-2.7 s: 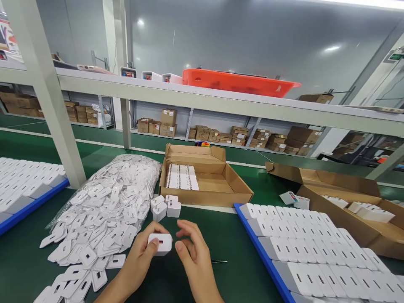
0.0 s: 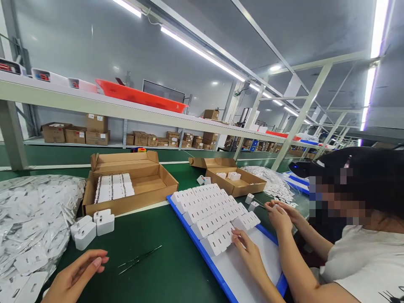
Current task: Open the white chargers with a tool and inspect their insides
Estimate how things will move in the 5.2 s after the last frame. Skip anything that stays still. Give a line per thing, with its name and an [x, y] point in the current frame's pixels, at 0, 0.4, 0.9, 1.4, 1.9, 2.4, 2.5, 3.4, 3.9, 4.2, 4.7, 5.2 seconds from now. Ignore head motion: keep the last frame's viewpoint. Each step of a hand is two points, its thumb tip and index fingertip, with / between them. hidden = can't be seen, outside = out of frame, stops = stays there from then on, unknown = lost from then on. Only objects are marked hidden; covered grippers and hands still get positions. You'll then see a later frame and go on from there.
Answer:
white charger: [105, 225] [105, 225] [100, 230] [77, 242] [98, 251] [104, 261] [103, 262] [104, 260] [103, 258] [106, 258] [107, 256] [105, 259]
white slotted charger cover: hidden hidden hidden hidden [111, 233] [121, 245] [120, 248] [118, 250] [124, 235] [114, 244] [112, 241] [108, 245]
right hand: [233, 235]/[230, 234] [160, 229]/[154, 221] [105, 220]/[100, 222] [67, 287]/[50, 289] [105, 236]/[108, 237] [106, 258]/[109, 250] [107, 258]/[108, 251] [111, 254]/[103, 247] [125, 235]/[120, 236] [119, 241]/[109, 248] [122, 240]/[108, 243] [118, 245]/[101, 250]

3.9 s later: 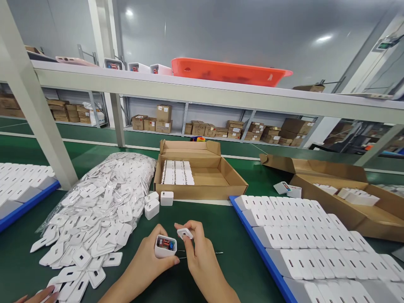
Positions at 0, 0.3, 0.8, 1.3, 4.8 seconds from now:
white charger: [165, 247] [168, 249] [169, 248] [166, 248] outside
white slotted charger cover: [185, 233] [176, 239] [174, 236] [171, 239] hidden
left hand: [176, 258]/[166, 246] [176, 253]/[174, 247] stops
right hand: [185, 234]/[181, 232] [180, 238]/[171, 240] [183, 239]/[171, 236] [180, 243]/[165, 241] outside

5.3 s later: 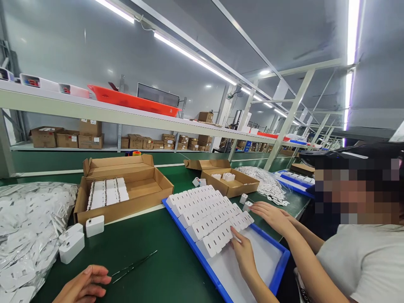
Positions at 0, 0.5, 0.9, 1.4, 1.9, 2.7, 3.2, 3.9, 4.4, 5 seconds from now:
white charger: [95, 226] [95, 226] [95, 226] [95, 226] [97, 219] outside [50, 248] [96, 258] [91, 262] [89, 267]
white slotted charger cover: hidden hidden hidden hidden hidden hidden hidden [102, 245] [94, 251] [90, 262]
right hand: [233, 236]/[227, 228] [229, 227]/[226, 231] [232, 227]/[227, 233] [128, 287]/[123, 262] [101, 237]/[97, 219] outside unknown

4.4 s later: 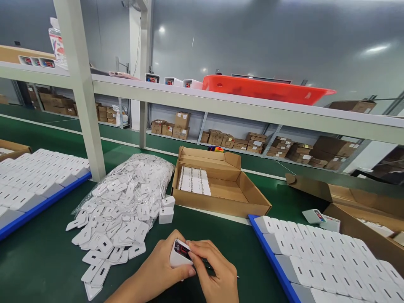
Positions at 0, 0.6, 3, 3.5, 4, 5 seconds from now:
white charger: [181, 253] [181, 260] hidden outside hidden hidden
white charger: [166, 215] [166, 215] [166, 215] [166, 215] [166, 215] [148, 212]
white slotted charger cover: [184, 245] [179, 252] hidden outside hidden hidden
left hand: [194, 268]/[184, 255] [179, 244]/[180, 254] unknown
right hand: [192, 251]/[185, 251] [182, 268]/[177, 261] unknown

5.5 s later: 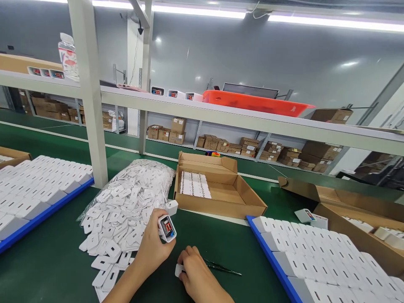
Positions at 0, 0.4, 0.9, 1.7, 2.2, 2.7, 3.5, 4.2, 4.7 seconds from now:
white charger: [167, 228] [177, 241] [178, 248] [181, 258] [186, 269] [190, 265] [195, 270] [195, 271] [193, 265]
white slotted charger cover: [180, 270] [186, 273] [191, 272] [199, 269] [205, 263] [210, 255] [206, 252] [198, 254] [194, 257]
left hand: [169, 233]/[169, 217] [173, 248]/[181, 232] [174, 254]/[183, 238] [179, 261]/[187, 252] [183, 269]/[191, 267] [194, 281]/[190, 267] [202, 273]/[199, 269] [202, 269]/[200, 268] [194, 248]/[196, 262]
right hand: [188, 276]/[178, 269] [198, 280]/[185, 268] [200, 274]/[189, 265] [189, 255]/[190, 270] [190, 267]/[188, 281] [203, 259]/[205, 257] [205, 244]/[201, 252] [201, 250]/[194, 256] [201, 256]/[193, 244]

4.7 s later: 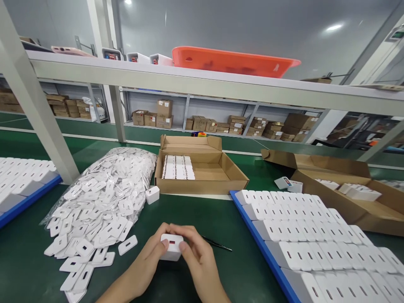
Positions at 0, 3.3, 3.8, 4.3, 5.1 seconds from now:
white charger: [152, 194] [152, 194] [152, 197] [123, 203] [154, 228]
left hand: [171, 232]/[175, 243] [123, 243]/[136, 231] [136, 224]/[144, 218] [135, 201]/[122, 185] [162, 229]/[155, 224]

